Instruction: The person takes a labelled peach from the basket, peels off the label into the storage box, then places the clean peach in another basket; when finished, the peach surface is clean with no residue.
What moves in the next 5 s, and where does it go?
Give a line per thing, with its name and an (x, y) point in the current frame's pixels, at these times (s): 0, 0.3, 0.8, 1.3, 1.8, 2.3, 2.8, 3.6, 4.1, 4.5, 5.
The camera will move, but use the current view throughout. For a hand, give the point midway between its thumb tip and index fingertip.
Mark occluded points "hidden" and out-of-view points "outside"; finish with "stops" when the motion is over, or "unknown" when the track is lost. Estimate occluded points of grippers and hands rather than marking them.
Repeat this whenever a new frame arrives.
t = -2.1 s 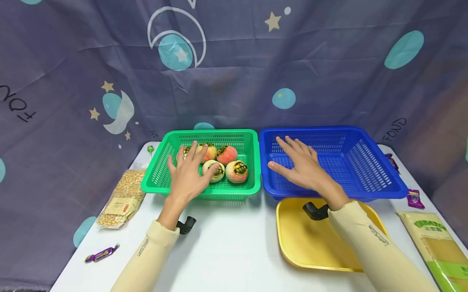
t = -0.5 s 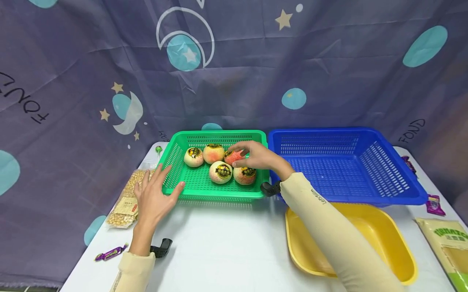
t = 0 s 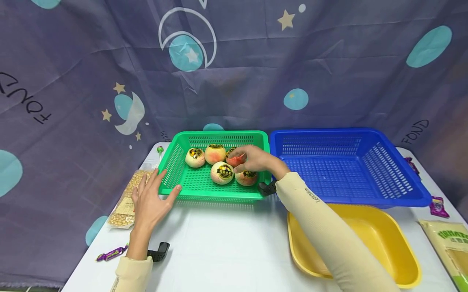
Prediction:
pale pink peach: (246, 176) (245, 177) (241, 182) (239, 183) (237, 182) (239, 174) (250, 179) (256, 225) (259, 235) (258, 232) (259, 230)
round black and yellow label: (249, 174) (247, 176) (240, 186) (237, 188) (235, 186) (235, 175) (248, 181) (254, 230) (256, 239) (255, 234) (255, 228)
right hand: (238, 165) (238, 169) (241, 181) (241, 186) (237, 181) (239, 170) (251, 174) (256, 223) (259, 233) (261, 225) (264, 219)

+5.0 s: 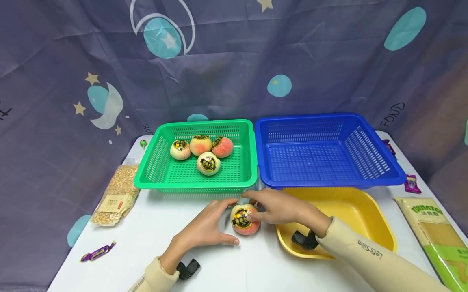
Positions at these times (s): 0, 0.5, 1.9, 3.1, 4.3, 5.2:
round black and yellow label: (241, 218) (245, 217) (245, 225) (296, 218) (290, 218) (290, 218)
right hand: (250, 208) (253, 206) (246, 222) (299, 213) (302, 213) (374, 162)

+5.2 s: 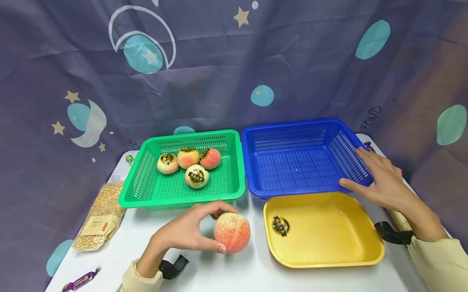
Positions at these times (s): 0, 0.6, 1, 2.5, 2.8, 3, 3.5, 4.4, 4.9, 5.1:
pale pink peach: (232, 232) (248, 170) (262, 142) (306, 146) (305, 148) (303, 150) (307, 150) (319, 158) stops
left hand: (238, 233) (253, 170) (268, 141) (316, 145) (315, 147) (313, 148) (314, 147) (313, 142) (271, 148) (240, 152)
right hand: (356, 165) (366, 165) stops

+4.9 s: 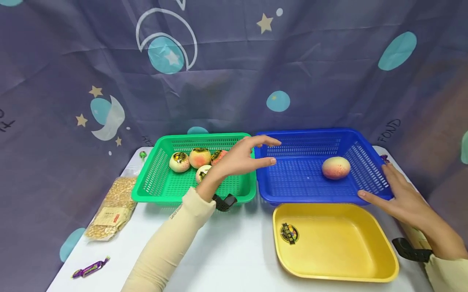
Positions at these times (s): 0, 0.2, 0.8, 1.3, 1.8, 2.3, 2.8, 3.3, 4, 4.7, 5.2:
left hand: (285, 153) (254, 154) (175, 170) (161, 181) stops
right hand: (382, 176) (382, 176) (382, 176) (352, 168) (297, 162) (250, 155) (227, 150) (220, 153) (223, 156) (219, 160) (217, 150)

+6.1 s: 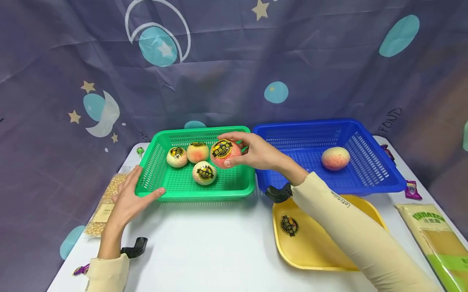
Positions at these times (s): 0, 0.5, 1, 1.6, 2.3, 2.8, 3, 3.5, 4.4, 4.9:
red-pink peach: (226, 154) (233, 179) (232, 217) (245, 230) (244, 230) (245, 228) (246, 227) stops
round black and yellow label: (222, 149) (229, 173) (227, 214) (238, 227) (238, 228) (242, 227) (244, 226) (248, 229) (249, 225) (260, 204)
left hand: (155, 177) (156, 177) (184, 186) (218, 228) (235, 232) (251, 230) (253, 229) (256, 232) (257, 232) (257, 228)
right hand: (227, 152) (236, 178) (235, 217) (245, 230) (246, 230) (252, 226) (252, 223) (255, 222) (255, 221) (267, 200)

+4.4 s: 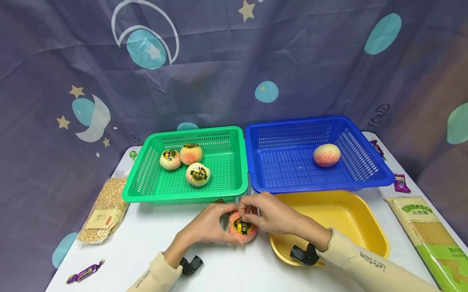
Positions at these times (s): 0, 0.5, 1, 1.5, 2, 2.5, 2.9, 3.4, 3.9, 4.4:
red-pink peach: (243, 227) (243, 226) (243, 226) (242, 225) (242, 226) (242, 225) (242, 227) (239, 228) (267, 179) (291, 144)
round black and yellow label: (242, 225) (251, 203) (280, 193) (304, 220) (310, 220) stops
left hand: (251, 231) (251, 227) (251, 227) (251, 227) (251, 227) (251, 227) (249, 228) (247, 228) (275, 179) (300, 143)
right hand: (249, 220) (259, 199) (285, 185) (310, 216) (318, 219) (315, 216) (329, 211) (371, 161) (377, 159) (373, 162)

